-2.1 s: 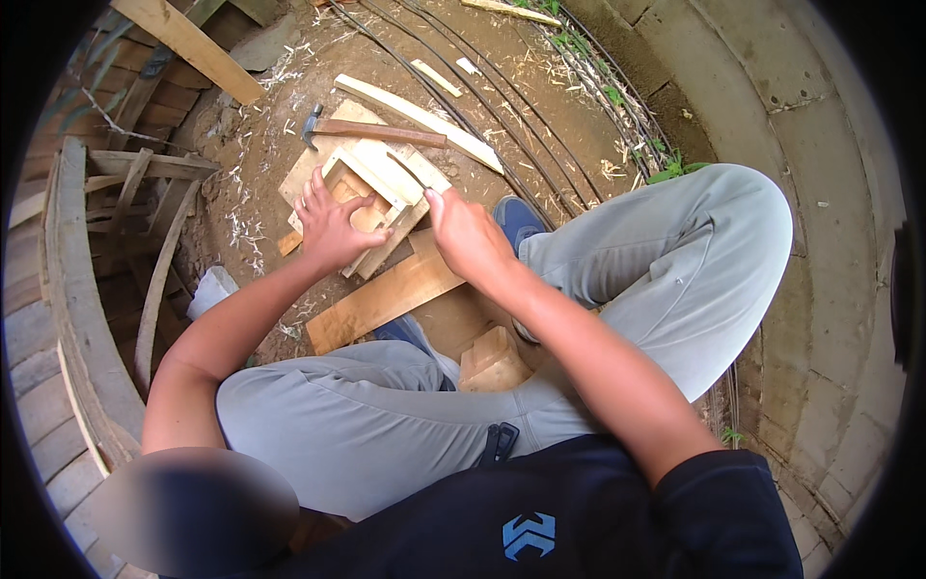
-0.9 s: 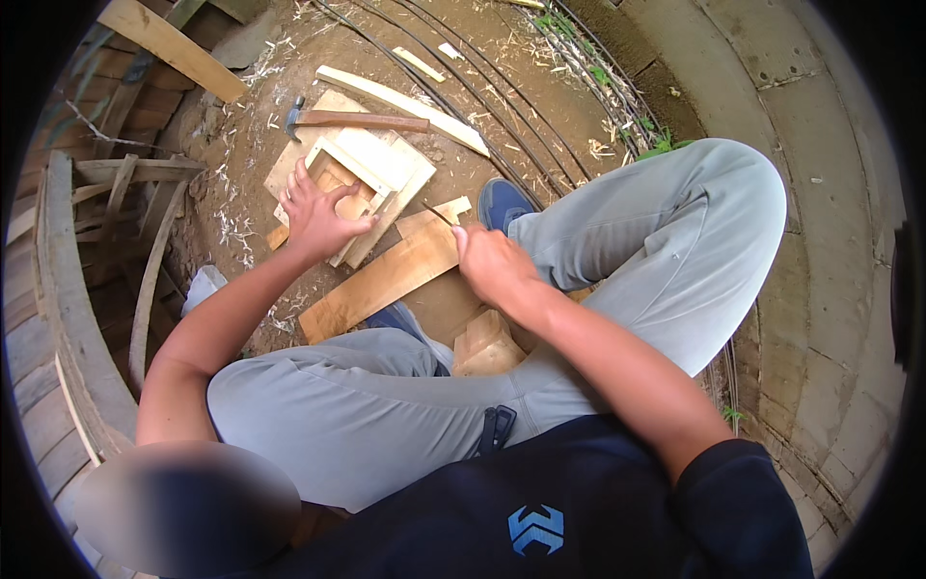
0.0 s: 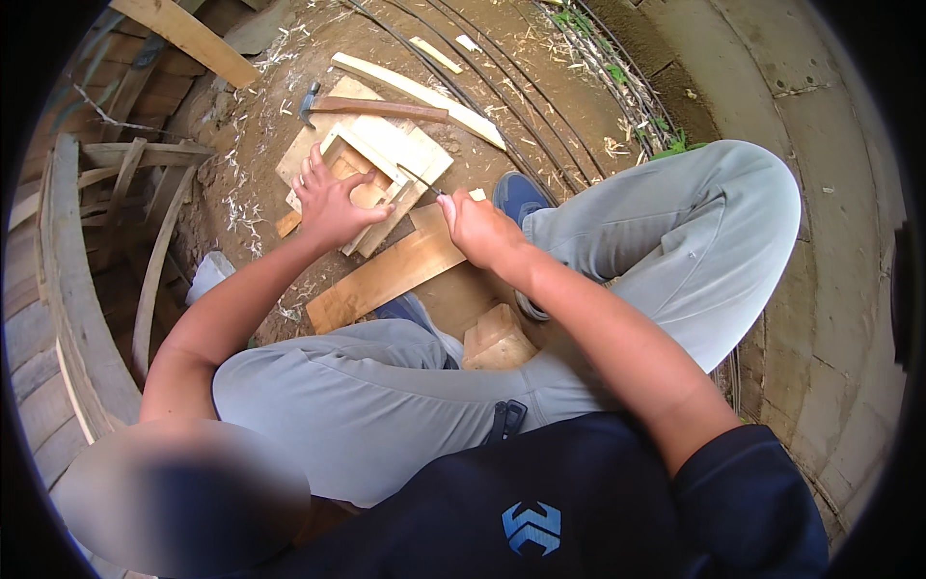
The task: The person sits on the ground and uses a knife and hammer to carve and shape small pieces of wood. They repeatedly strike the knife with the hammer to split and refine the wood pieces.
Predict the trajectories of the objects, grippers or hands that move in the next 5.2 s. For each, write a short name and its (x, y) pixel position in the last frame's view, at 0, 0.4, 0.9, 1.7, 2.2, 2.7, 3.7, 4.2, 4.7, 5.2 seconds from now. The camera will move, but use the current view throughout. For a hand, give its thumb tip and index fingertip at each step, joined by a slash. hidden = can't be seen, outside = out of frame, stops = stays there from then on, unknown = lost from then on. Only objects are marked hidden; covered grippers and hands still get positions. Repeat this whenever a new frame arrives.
curved knife with wooden handle: (427, 184) (464, 191) (380, 136) (410, 146) (391, 152) (388, 148) (408, 168) (439, 188) (446, 194) (485, 134)
right hand: (443, 199)/(459, 210) (481, 212)/(493, 228) (395, 143)/(411, 158) (430, 160)/(444, 184) (407, 164)/(421, 180) (405, 162)/(416, 179) (423, 183)/(436, 201) (457, 201)/(471, 217) (454, 200)/(468, 226) (457, 169)/(481, 179)

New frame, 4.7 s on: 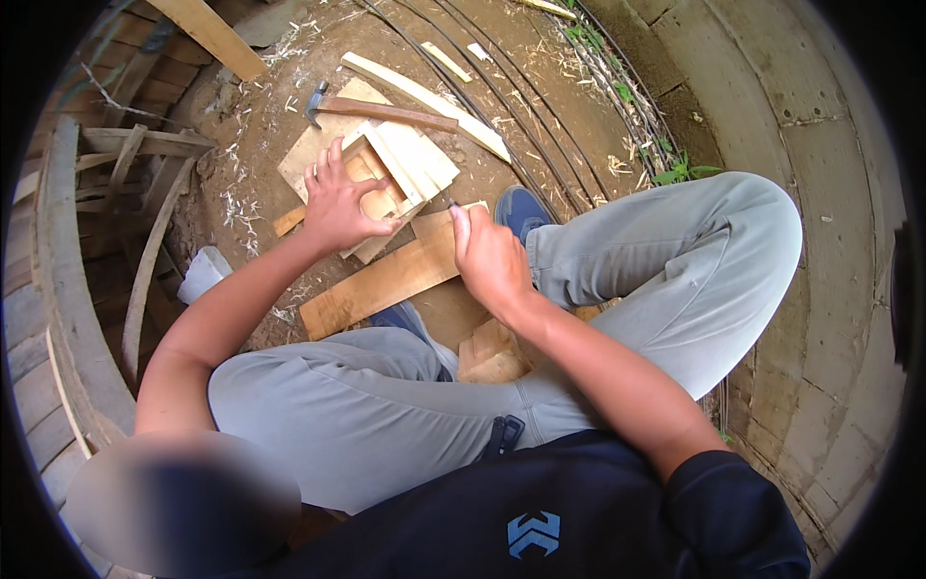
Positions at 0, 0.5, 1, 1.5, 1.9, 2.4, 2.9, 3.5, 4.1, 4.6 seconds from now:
curved knife with wooden handle: (453, 206) (494, 146) (468, 202) (438, 207) (439, 204) (433, 210) (440, 216) (471, 220) (444, 212) (439, 216)
right hand: (461, 212)/(473, 238) (464, 180)/(487, 191) (474, 216)/(470, 231) (451, 231)/(457, 243) (451, 228)/(454, 241) (444, 230)/(452, 243) (450, 240)/(466, 255) (471, 243)/(478, 252) (455, 234)/(461, 251) (449, 236)/(459, 251)

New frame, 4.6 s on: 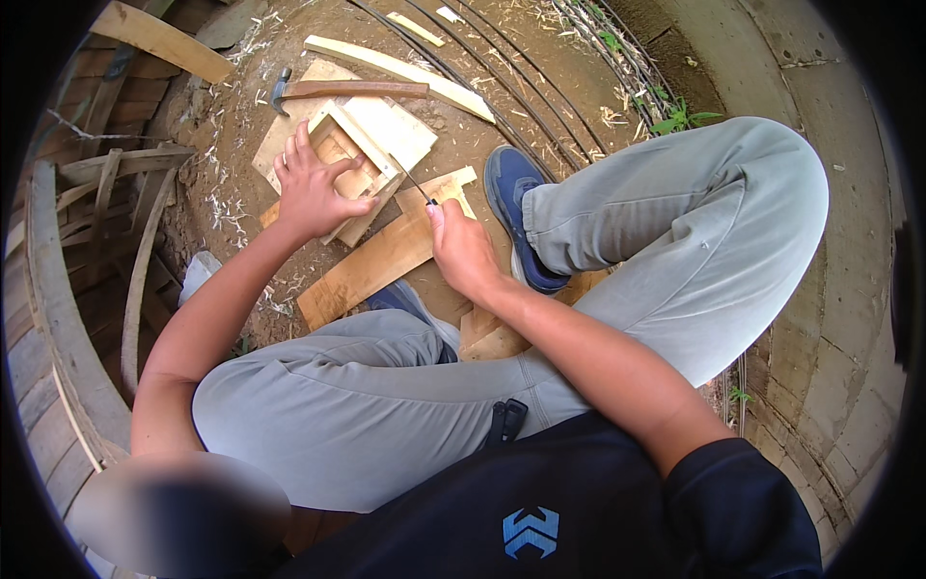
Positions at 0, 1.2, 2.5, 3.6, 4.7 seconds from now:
curved knife with wooden handle: (420, 188) (408, 158) (420, 183) (398, 157) (438, 197)
right hand: (432, 208)/(446, 222) (423, 180)/(437, 194) (431, 208)/(451, 218) (410, 174)/(425, 188) (447, 218)/(463, 235)

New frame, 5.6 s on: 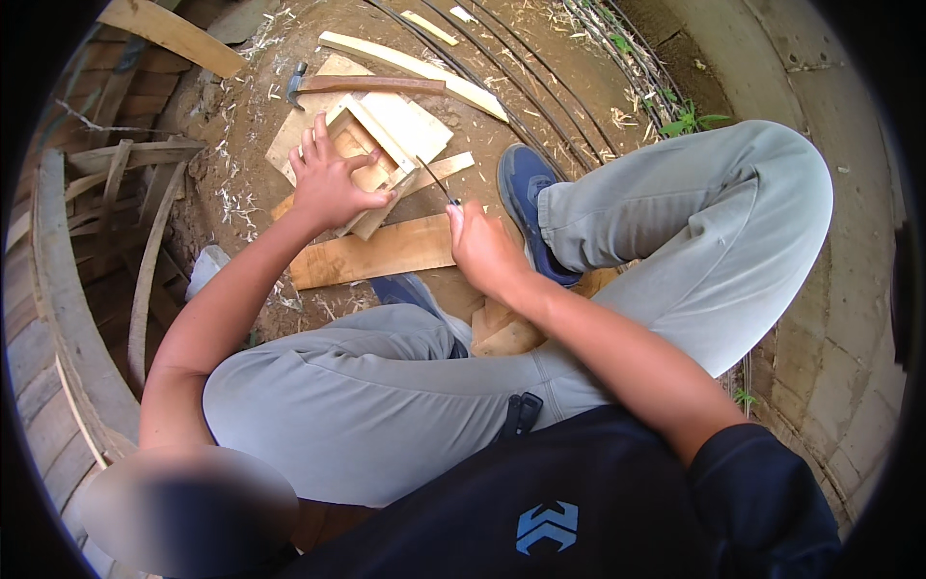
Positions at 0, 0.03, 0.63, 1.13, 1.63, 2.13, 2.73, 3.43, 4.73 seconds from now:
curved knife with wooden handle: (441, 187) (444, 190) (418, 153) (427, 165) (442, 190) (446, 175) (441, 185) (436, 141) (416, 154)
right hand: (452, 211)/(468, 225) (453, 211)/(470, 226) (432, 173)/(447, 188) (437, 184)/(453, 196) (448, 210)/(468, 221) (457, 208)/(473, 223) (450, 208)/(467, 219) (452, 167)/(460, 185) (429, 176)/(445, 190)

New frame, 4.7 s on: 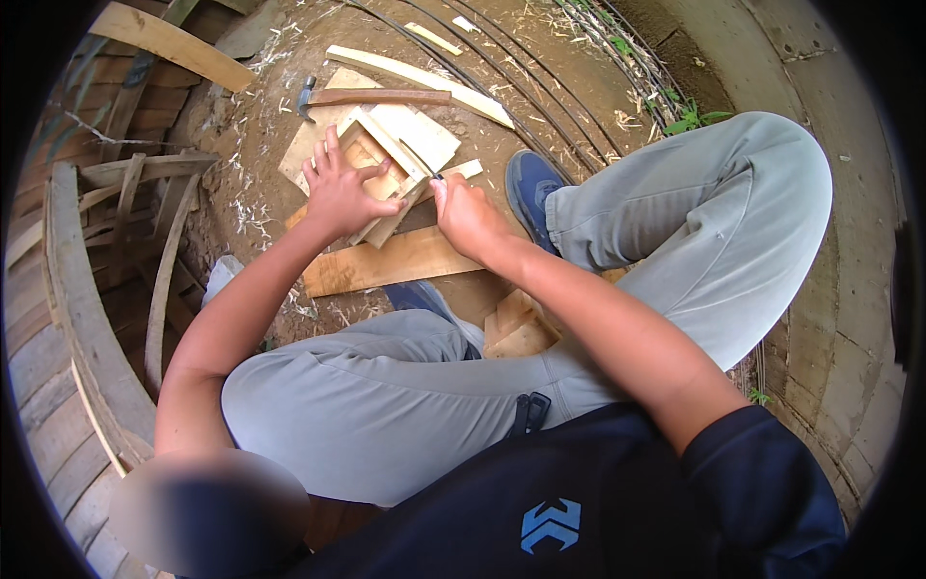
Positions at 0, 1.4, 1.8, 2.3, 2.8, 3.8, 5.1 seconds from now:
curved knife with wooden handle: (424, 164) (417, 160) (430, 165) (458, 190) (432, 166) (461, 204) (498, 151)
small open wooden box: (366, 162) (365, 162) (365, 164) (365, 162) (366, 163) (367, 164) (313, 194)
right hand: (437, 185)/(454, 198) (429, 175)/(444, 192) (440, 184)/(452, 200) (467, 203)/(480, 226) (445, 185)/(459, 200) (473, 227)/(489, 241) (478, 197)/(485, 195)

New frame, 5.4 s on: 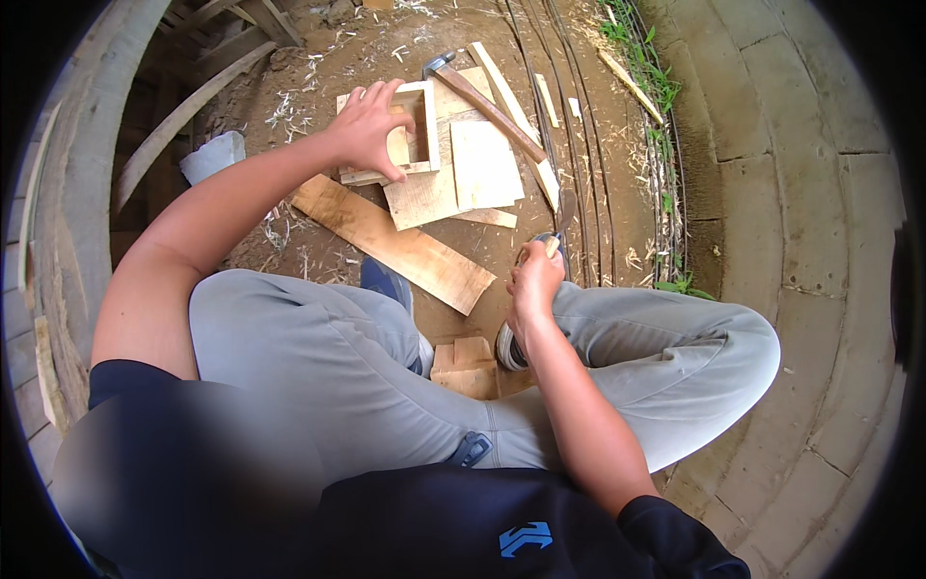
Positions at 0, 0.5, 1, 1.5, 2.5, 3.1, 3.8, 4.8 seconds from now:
curved knife with wooden handle: (563, 224) (564, 192) (557, 202) (550, 204) (552, 203) (477, 214) (473, 216) (449, 181)
small open wooden box: (391, 132) (370, 133) (371, 128) (332, 163) (339, 206) stops
thin pale square wood panel: (485, 164) (485, 164) (485, 164) (485, 164) (485, 164) (479, 161) (479, 163) (458, 139)
left hand: (391, 176)/(405, 131) (403, 174)/(410, 118) (392, 176)/(404, 121) (353, 191)/(328, 138) (413, 142)/(404, 127) (451, 178)/(439, 115) (449, 176)/(445, 114) (455, 204)/(446, 234)
right hand: (531, 244)/(530, 246) (514, 192)/(538, 211) (503, 200)/(523, 209) (497, 196)/(523, 205) (547, 217)/(540, 228) (484, 250)/(497, 248) (484, 251)/(491, 250) (440, 224)/(462, 214)

